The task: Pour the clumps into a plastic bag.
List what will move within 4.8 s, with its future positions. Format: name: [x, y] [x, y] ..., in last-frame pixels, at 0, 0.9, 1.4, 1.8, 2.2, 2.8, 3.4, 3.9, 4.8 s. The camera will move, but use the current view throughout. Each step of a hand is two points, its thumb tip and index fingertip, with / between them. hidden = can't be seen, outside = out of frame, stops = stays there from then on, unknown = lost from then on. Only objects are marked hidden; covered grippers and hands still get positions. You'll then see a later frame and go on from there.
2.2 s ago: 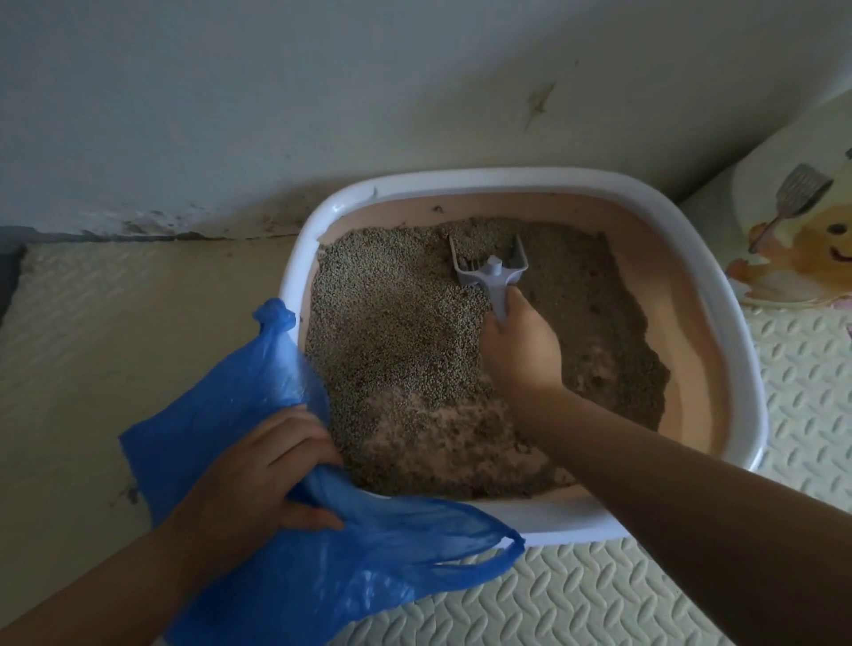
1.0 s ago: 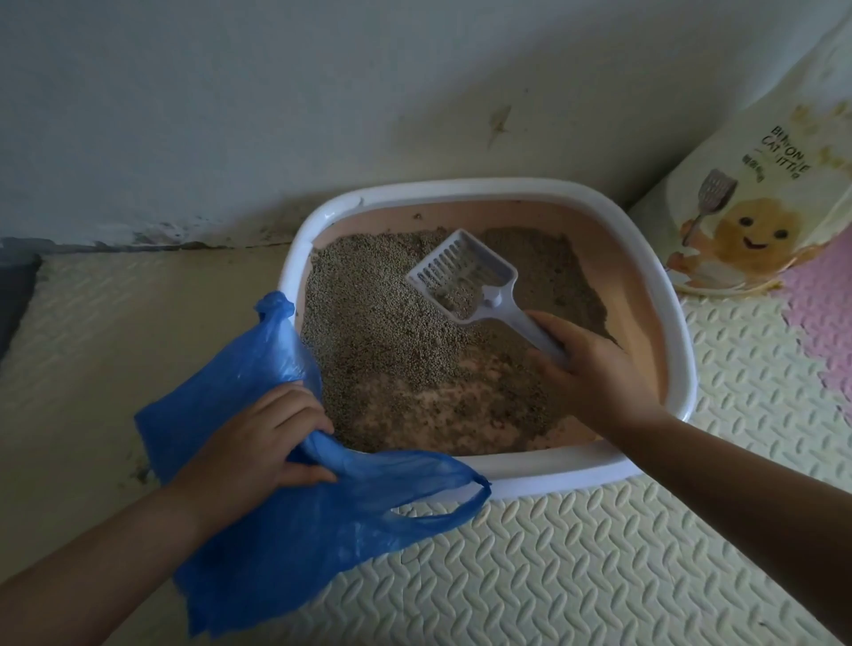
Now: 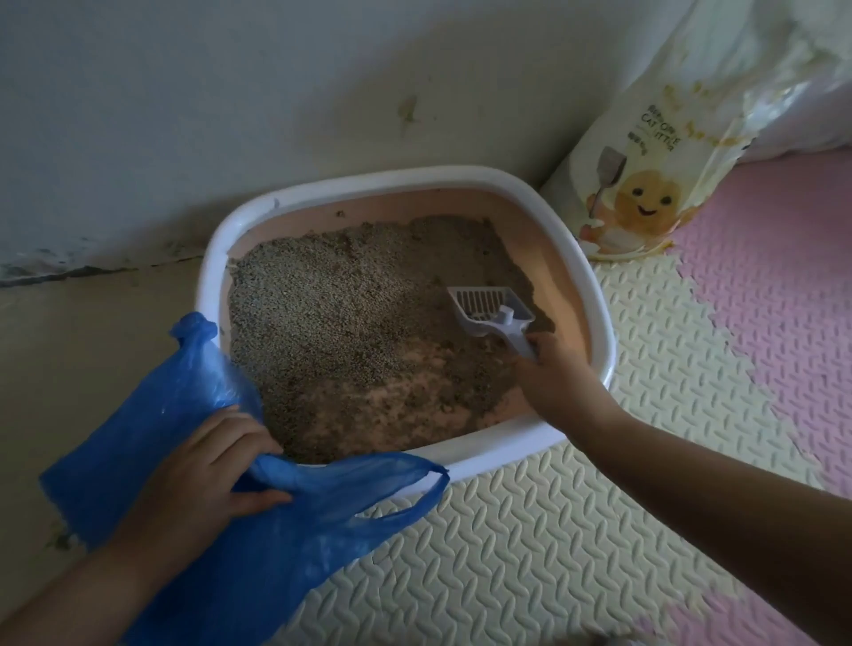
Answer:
gray slotted litter scoop: [503, 322] [486, 309] [486, 303] [496, 345] [475, 277] [454, 256] [467, 293] [514, 310] [507, 349]
blue plastic bag: [220, 506] [210, 480] [218, 476] [219, 474] [213, 472] [225, 474] [235, 484] stops
left hand: [295, 481]/[281, 457] [320, 410]/[320, 408] [315, 412]/[318, 417] [315, 410]/[318, 413] [309, 409]/[315, 415] [308, 411]/[320, 411] [306, 413]/[317, 416] [308, 410]/[317, 415] [309, 408]/[318, 409]
right hand: [520, 351]/[512, 345] [488, 306]/[502, 314] [506, 309]/[512, 327] [520, 358]/[525, 376] [493, 298]/[495, 308] [485, 296]/[484, 259] [512, 348]/[499, 302] [576, 338]/[550, 308] [556, 346]/[553, 358]

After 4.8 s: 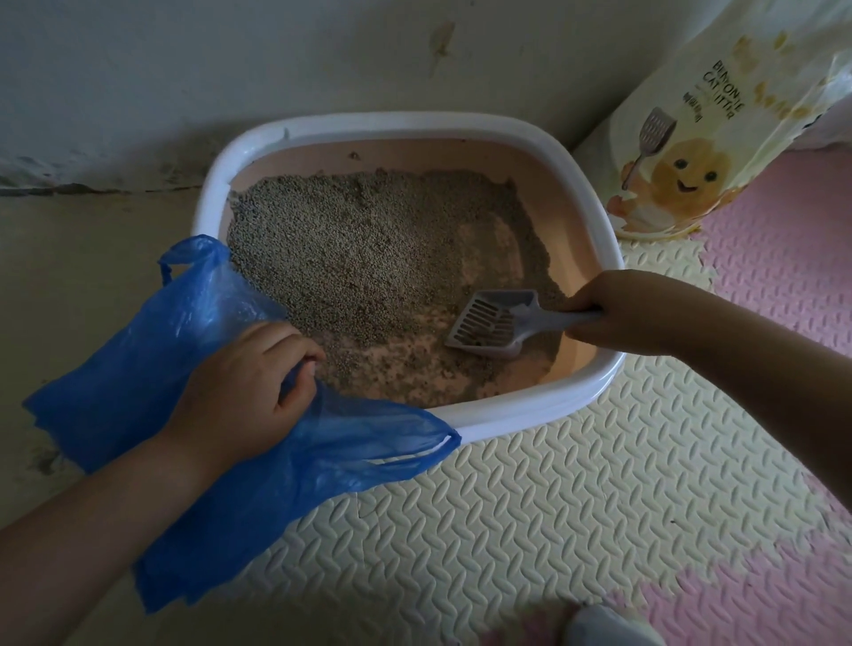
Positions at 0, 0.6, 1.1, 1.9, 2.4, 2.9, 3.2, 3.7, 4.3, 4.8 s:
gray slotted litter scoop: [519, 320] [443, 293] [418, 274] [473, 256] [482, 261] [482, 269] [474, 276] [397, 301] [128, 467] outside
blue plastic bag: [224, 424] [227, 422] [229, 423] [230, 425] [230, 424] [230, 427] [228, 431] [169, 496] [10, 631] outside
left hand: [309, 357]/[317, 360] [307, 360]/[317, 361] [306, 361]/[318, 365] [303, 363]/[316, 367] [303, 361]/[317, 368] [309, 361]/[314, 376] [316, 374]/[292, 391] [202, 427]/[174, 443] outside outside
right hand: [572, 321]/[566, 334] [487, 302]/[496, 322] [465, 302]/[446, 282] [528, 301]/[515, 258] [538, 308]/[526, 265] [542, 315]/[530, 274] [537, 322]/[522, 286] [480, 335]/[459, 298] [226, 429]/[207, 421] [85, 509]/[2, 520]

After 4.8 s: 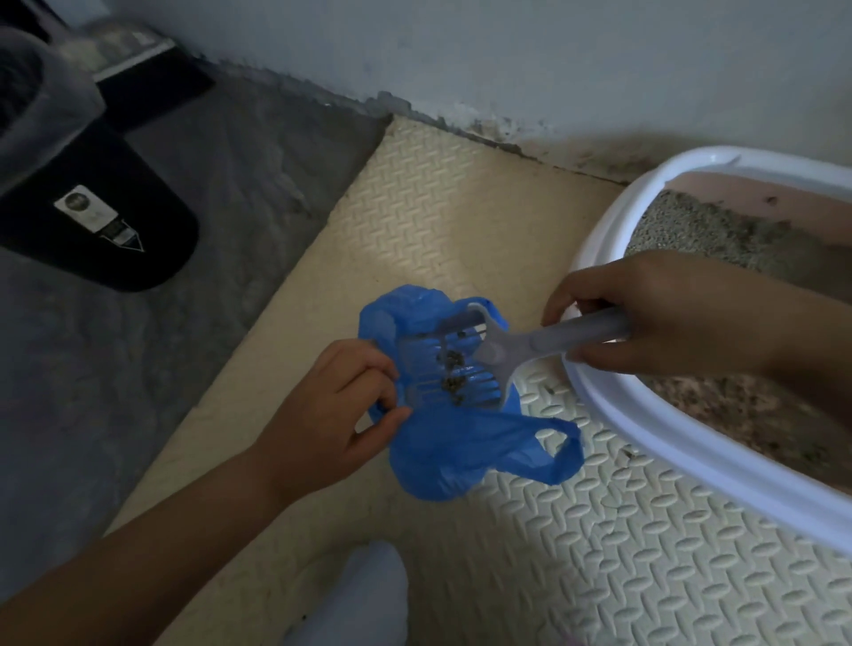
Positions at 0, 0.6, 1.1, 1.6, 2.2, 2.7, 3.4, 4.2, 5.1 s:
gray slotted litter scoop: [490, 353] [441, 345] [407, 350] [405, 358] [406, 355] [430, 354] [460, 363] [551, 316] outside
blue plastic bag: [450, 406] [429, 403] [426, 401] [422, 402] [419, 402] [413, 397] [420, 397] [456, 398] [595, 378]
left hand: [404, 388]/[383, 397] [384, 387]/[368, 396] [379, 394]/[363, 401] [380, 398]/[363, 404] [381, 398]/[366, 402] [375, 401]/[362, 406] [392, 400]/[374, 406] [447, 369]/[427, 378] [683, 384]/[656, 381]
right hand: [575, 356]/[540, 332] [509, 339]/[490, 313] [429, 342]/[420, 317] [412, 328]/[404, 310] [422, 346]/[408, 330] [475, 359]/[450, 352] [508, 366]/[483, 367] [654, 277]/[634, 267] outside

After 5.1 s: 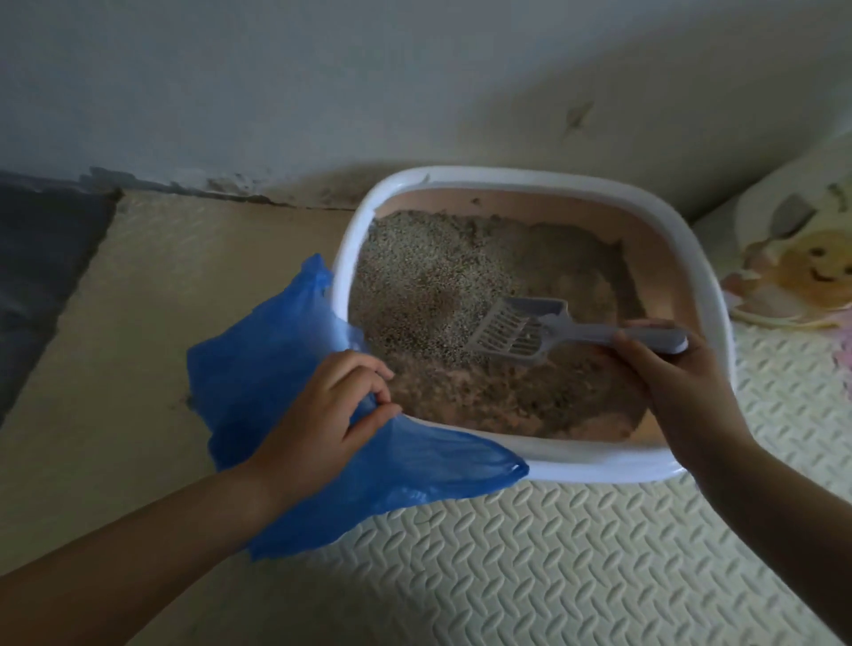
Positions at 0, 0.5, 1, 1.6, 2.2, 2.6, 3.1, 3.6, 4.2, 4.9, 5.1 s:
gray slotted litter scoop: [552, 329] [529, 325] [455, 268] [492, 291] [497, 265] [499, 283] [546, 322] [481, 261] [505, 269] [524, 290] [520, 303]
left hand: [396, 402]/[385, 404] [403, 384]/[389, 390] [404, 396]/[396, 388] [407, 395]/[401, 387] [405, 395]/[401, 384] [406, 395]/[402, 385] [406, 394]/[402, 386] [403, 397]/[401, 381] [404, 394]/[398, 383] stops
right hand: [615, 330]/[616, 325] [575, 333]/[588, 348] [476, 288]/[490, 304] [527, 339]/[547, 343] [529, 326]/[550, 335] [542, 339]/[564, 344] [577, 334]/[603, 362] [485, 284]/[483, 307] [523, 323]/[542, 331] [561, 353]/[580, 359] [571, 360]/[574, 361]

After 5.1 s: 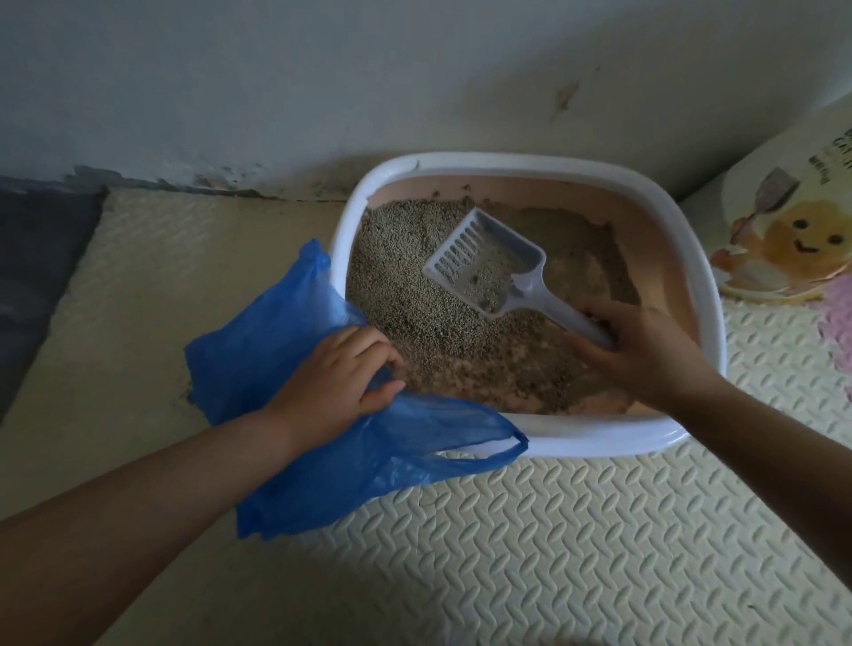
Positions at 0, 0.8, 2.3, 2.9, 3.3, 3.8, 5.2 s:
gray slotted litter scoop: [516, 284] [424, 263] [513, 260] [508, 271] [537, 344] [553, 326] [636, 317]
blue plastic bag: [322, 406] [309, 401] [309, 407] [308, 406] [306, 415] [303, 418] [305, 422]
left hand: [402, 376]/[396, 369] [374, 355]/[372, 334] [375, 356]/[370, 338] [376, 356]/[371, 338] [388, 383]/[375, 361] [383, 401]/[373, 375] [384, 403]/[372, 379]
right hand: [568, 337]/[572, 339] [443, 289]/[457, 296] [544, 321]/[558, 330] [544, 331]/[552, 324] [591, 354]/[567, 334] [618, 335]/[602, 324] [688, 378]/[680, 358]

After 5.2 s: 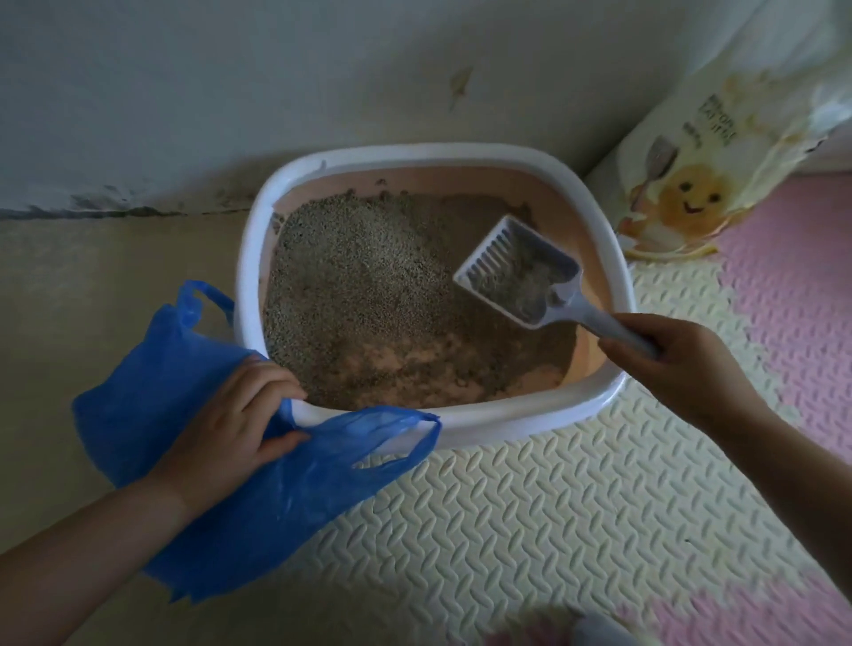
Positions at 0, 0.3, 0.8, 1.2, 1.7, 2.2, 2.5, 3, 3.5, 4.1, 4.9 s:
gray slotted litter scoop: [550, 294] [542, 291] [526, 303] [534, 286] [565, 322] [551, 327] [549, 323] [567, 321] [469, 318] [469, 267] [493, 274]
right hand: [602, 346]/[592, 328] [595, 338]/[581, 323] [591, 336]/[578, 297] [590, 325]/[578, 299] [609, 322]/[614, 328] [576, 312]/[591, 307] [562, 308]/[583, 296] [591, 300]/[605, 297] [504, 322]/[523, 336] [504, 302]/[499, 303] [533, 329]/[524, 300]

